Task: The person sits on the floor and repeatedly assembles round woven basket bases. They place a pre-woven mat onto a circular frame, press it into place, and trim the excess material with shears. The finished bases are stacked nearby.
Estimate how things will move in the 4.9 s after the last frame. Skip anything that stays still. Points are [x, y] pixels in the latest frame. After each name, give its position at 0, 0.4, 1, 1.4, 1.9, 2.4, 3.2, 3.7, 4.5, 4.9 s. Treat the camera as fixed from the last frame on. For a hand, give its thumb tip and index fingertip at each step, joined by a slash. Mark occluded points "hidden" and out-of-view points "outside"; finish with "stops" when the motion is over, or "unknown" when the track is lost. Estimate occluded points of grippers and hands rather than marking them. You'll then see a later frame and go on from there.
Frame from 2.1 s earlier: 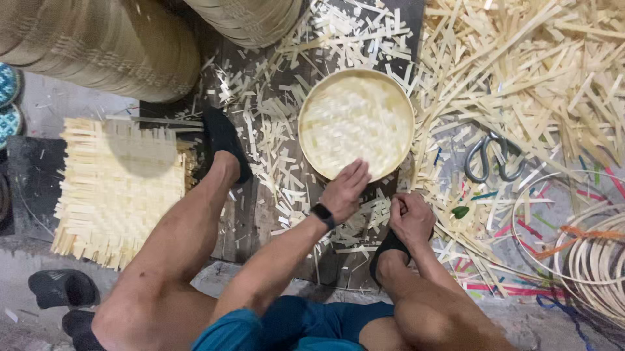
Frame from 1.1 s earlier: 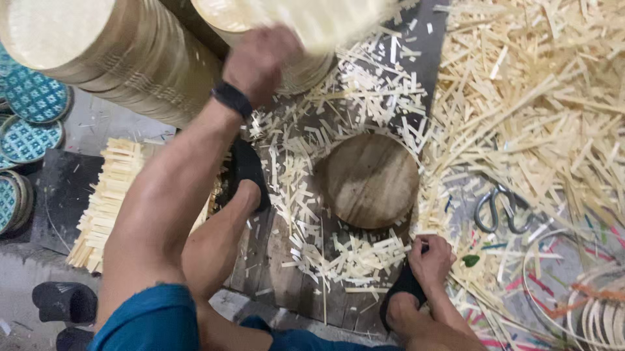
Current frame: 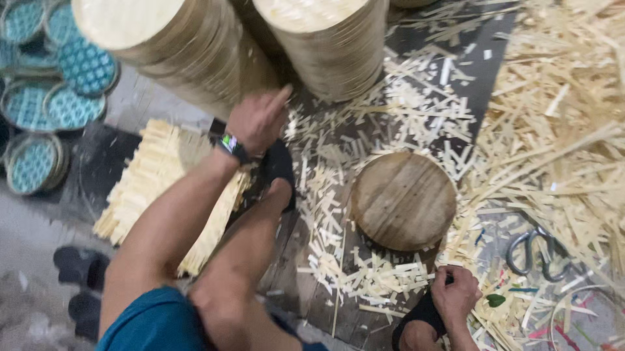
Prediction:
square woven bamboo mat: [161, 185] [158, 177] [152, 115] [414, 227] [418, 201] [423, 190] [436, 190] [422, 197] stops
square woven bamboo mat: hidden hidden hidden [240, 206] [238, 170] [163, 180] [185, 181] stops
thin bamboo hoop: [594, 327] [594, 327] [594, 327] [594, 327] [594, 327] [594, 327] outside outside [474, 197] outside
left hand: [281, 117]/[284, 90] [216, 197]/[211, 197] [166, 156]/[166, 158] [380, 271]/[398, 260] [251, 219]/[255, 197] [186, 244]/[169, 209] [403, 252]/[428, 220] [394, 244]/[420, 211] [385, 155]/[397, 163] [476, 191]/[478, 229]
right hand: [441, 269]/[444, 271] [435, 272]/[439, 273] [437, 271]/[439, 271] [466, 248]/[461, 247] [457, 232]/[461, 231] [457, 224]/[463, 217] outside outside [478, 259]/[492, 240] [477, 270]/[487, 259]

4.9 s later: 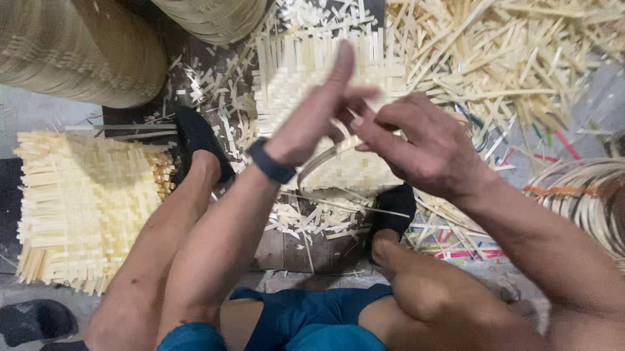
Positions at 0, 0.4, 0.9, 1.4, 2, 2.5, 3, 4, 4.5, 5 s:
thin bamboo hoop: [347, 156] [435, 218] [348, 87] [327, 79] [330, 119] [335, 120] [334, 124] [338, 115] stops
left hand: [335, 63]/[371, 109] [304, 67]/[326, 132] [249, 82]/[270, 98] [238, 73]/[256, 85] [279, 128]/[274, 126] [288, 131]/[284, 122] [288, 128]/[283, 127] [322, 70]/[322, 70] [326, 79]/[328, 77] [325, 73]/[318, 85]
right hand: [365, 143]/[364, 126] [352, 124]/[346, 117] [469, 56]/[455, 38] [420, 88]/[422, 66] [379, 116]/[384, 107] [384, 108]/[387, 109] [384, 114]/[387, 114] [324, 180]/[316, 140] [337, 107]/[334, 101] [364, 73]/[374, 73]

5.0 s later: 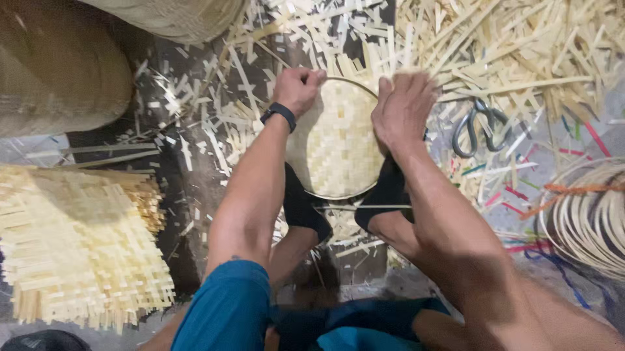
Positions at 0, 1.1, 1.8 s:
thin bamboo hoop: [337, 137] [326, 146] [332, 141]
left hand: [321, 69]/[313, 83] [260, 111]/[255, 109] [261, 122]/[260, 126]
right hand: [373, 78]/[386, 74] [271, 104]/[293, 96] [330, 84]/[342, 63]

